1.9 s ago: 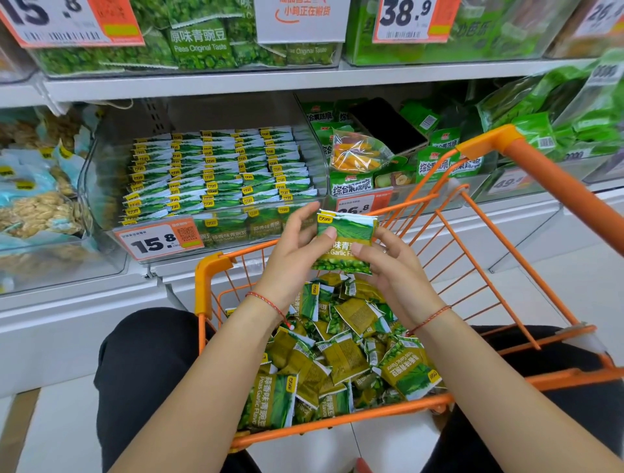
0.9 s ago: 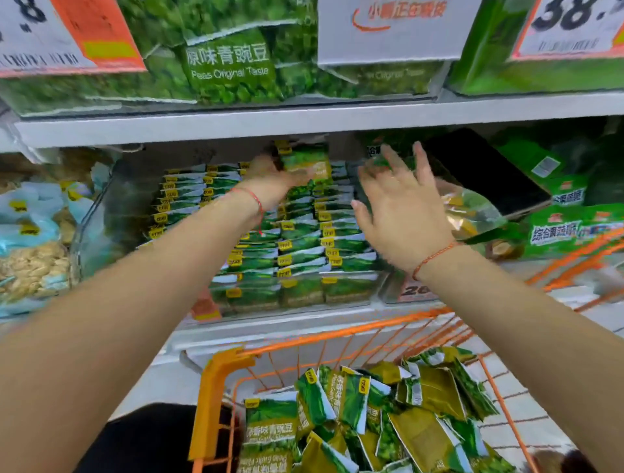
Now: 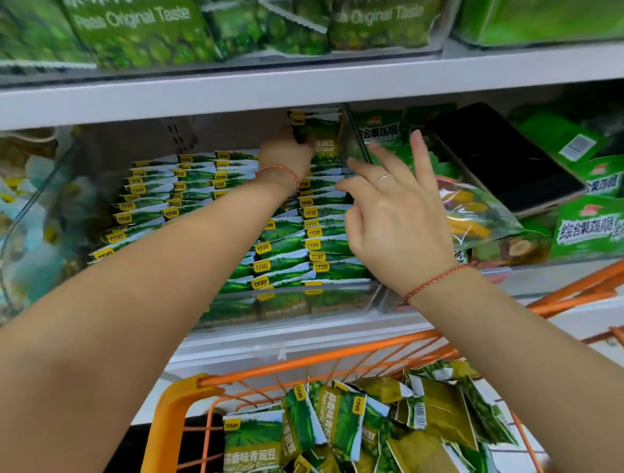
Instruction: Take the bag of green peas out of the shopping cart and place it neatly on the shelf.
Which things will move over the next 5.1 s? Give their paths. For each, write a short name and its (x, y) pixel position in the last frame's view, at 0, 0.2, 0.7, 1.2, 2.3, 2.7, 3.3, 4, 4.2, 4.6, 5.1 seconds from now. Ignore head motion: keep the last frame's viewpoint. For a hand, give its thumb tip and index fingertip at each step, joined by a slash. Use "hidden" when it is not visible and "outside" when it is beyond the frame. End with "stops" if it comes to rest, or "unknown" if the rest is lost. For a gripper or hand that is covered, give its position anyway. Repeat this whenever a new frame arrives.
stack of green pea packets: hidden hidden hidden hidden (422, 442) (403, 471) (543, 392) (551, 394) (544, 393) (522, 402) (439, 405)
left hand: (310, 131)/(297, 137) (312, 135)/(290, 157) (322, 238)/(336, 224) outside (416, 448)/(406, 406) (434, 468)/(415, 383) outside outside outside (431, 472)/(417, 421) (416, 421)/(411, 403)
right hand: (356, 199)/(348, 189) (357, 199)/(349, 192) (382, 207)/(364, 193) outside (442, 434)/(436, 427) outside/(390, 415) (556, 385)/(549, 373) (563, 382)/(563, 376) (558, 385)/(547, 374) (527, 386)/(520, 376) (485, 403)/(474, 360)

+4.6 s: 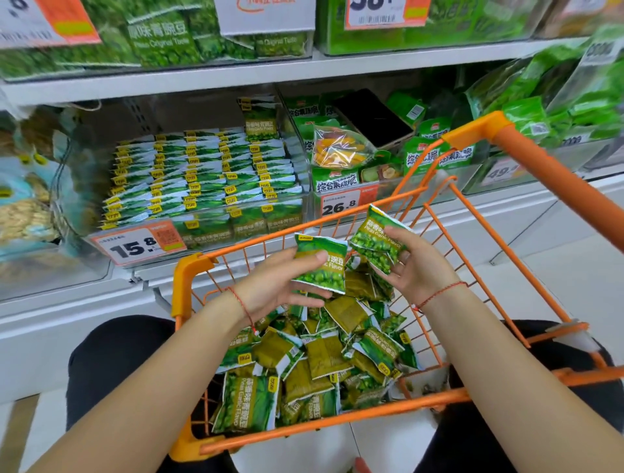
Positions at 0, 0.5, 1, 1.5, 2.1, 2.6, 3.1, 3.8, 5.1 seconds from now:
stack of green pea packets: (379, 239) (339, 247) (335, 236) (336, 240) (282, 189) (247, 139) (267, 127) (272, 125) (257, 134)
left hand: (326, 255)/(326, 252) (324, 248)/(323, 246) (326, 232)/(332, 217) (334, 237)/(341, 236) (287, 194)/(283, 186) (258, 134)/(241, 138) (270, 127)/(256, 123) (267, 136)/(256, 95) (332, 388)/(328, 343)
right hand: (379, 228)/(378, 227) (358, 237)/(363, 233) (352, 233)/(336, 231) (352, 219)/(337, 225) (286, 195)/(284, 183) (277, 148)/(289, 123) (284, 152)/(288, 128) (287, 153)/(286, 129) (362, 374)/(393, 354)

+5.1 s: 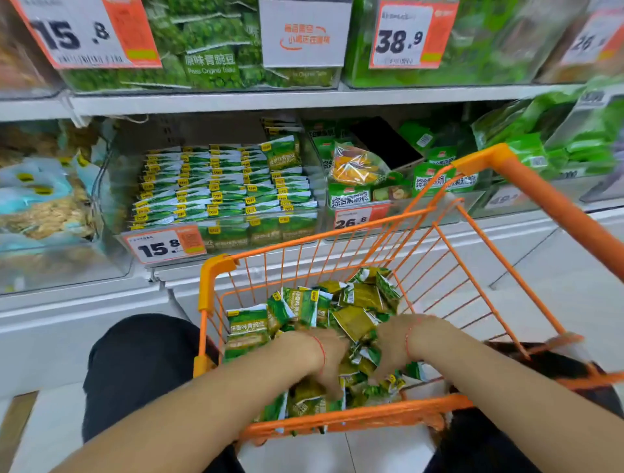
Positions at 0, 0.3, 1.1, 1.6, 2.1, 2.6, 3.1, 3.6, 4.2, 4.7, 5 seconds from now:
stack of green pea packets: hidden (346, 355) (331, 262) (345, 295) (330, 270) (337, 266) (334, 243) (342, 247) (346, 247) (336, 248) (342, 254)
left hand: (338, 394)/(335, 352) (342, 361)/(346, 339) (340, 260)/(329, 252) (350, 293)/(351, 292) (335, 255)/(327, 246) (335, 253)/(332, 238) (332, 238)/(321, 221) (337, 237)/(323, 212) (354, 250)/(334, 218) (335, 242)/(329, 250) (366, 271)/(349, 244)
right hand: (368, 382)/(398, 365) (363, 389)/(361, 337) (364, 335)/(356, 317) (360, 277)/(353, 276) (379, 251)/(373, 227) (378, 237)/(382, 231) (339, 255)/(342, 238) (352, 241)/(346, 240) (359, 238)/(348, 232) (351, 243)/(342, 246) (357, 244)/(350, 241)

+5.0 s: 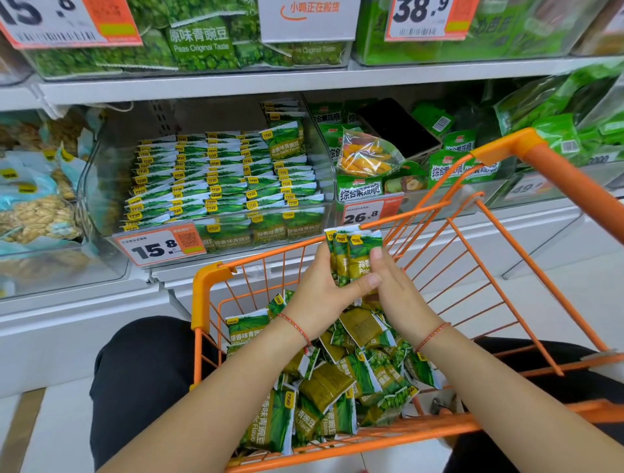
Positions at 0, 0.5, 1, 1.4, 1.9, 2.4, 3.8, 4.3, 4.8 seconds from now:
stack of green pea packets: (353, 256) (357, 241) (307, 202) (271, 149) (295, 156) stops
left hand: (381, 275)/(360, 245) (357, 249)/(342, 219) (318, 203)/(304, 207) (282, 143)/(264, 145) (305, 154)/(260, 135) (309, 171)/(279, 151) (298, 161)/(290, 147) (300, 165)/(310, 167) (297, 378)/(313, 337)
right hand: (370, 245)/(361, 239) (354, 261)/(362, 231) (310, 223)/(320, 178) (315, 156)/(323, 141) (325, 151)/(329, 137) (326, 151)/(329, 137) (326, 154)/(327, 141) (357, 201)/(341, 201) (372, 343)/(355, 299)

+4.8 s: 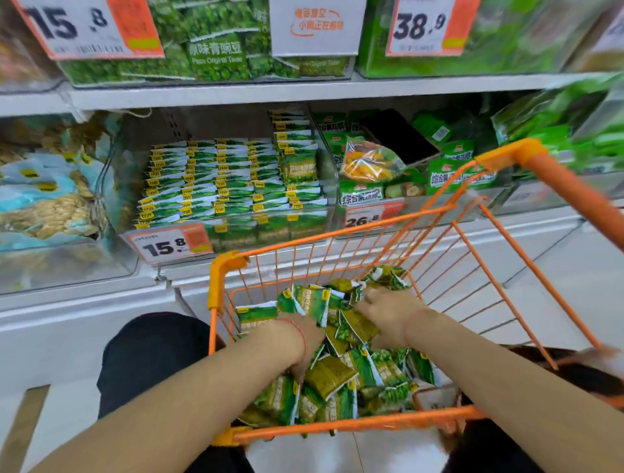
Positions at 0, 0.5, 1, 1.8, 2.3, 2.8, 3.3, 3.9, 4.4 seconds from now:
stack of green pea packets: hidden (323, 281) (332, 264) (407, 248) (388, 260) (355, 266) (351, 265) (313, 199) (303, 171)
left hand: (298, 376)/(314, 337) (336, 270)/(328, 254) (316, 256)/(325, 236) (328, 277)/(332, 278) (315, 304)/(317, 289) (337, 252)/(329, 257) (342, 251)/(336, 240) (320, 196)/(301, 180) (309, 163)/(278, 152)
right hand: (372, 343)/(356, 301) (361, 314)/(359, 293) (358, 261)/(371, 254) (403, 239)/(405, 240) (384, 245)/(395, 249) (363, 250)/(380, 247) (354, 261)/(368, 241) (320, 196)/(341, 209) (316, 174)/(328, 151)

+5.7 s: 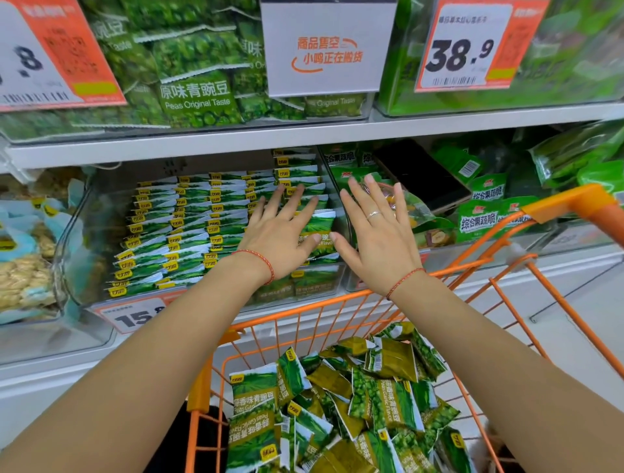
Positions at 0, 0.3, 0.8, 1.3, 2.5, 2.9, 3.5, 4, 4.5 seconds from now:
stack of green pea packets: hidden hidden hidden hidden (342, 337) (361, 334) (345, 300) (318, 234) (318, 241)
left hand: (320, 229)/(316, 190) (319, 234)/(323, 189) (322, 241)/(320, 191) (300, 360)/(316, 354) (323, 311)/(316, 297) (358, 308)/(337, 298) (366, 298)/(334, 293) (324, 231)/(303, 239) (326, 246)/(303, 208)
right hand: (333, 225)/(350, 187) (335, 225)/(349, 189) (335, 225)/(346, 190) (372, 330)/(366, 325) (370, 323)/(391, 336) (383, 304)/(387, 321) (359, 281)/(353, 284) (367, 255)/(358, 237) (356, 271)/(355, 237)

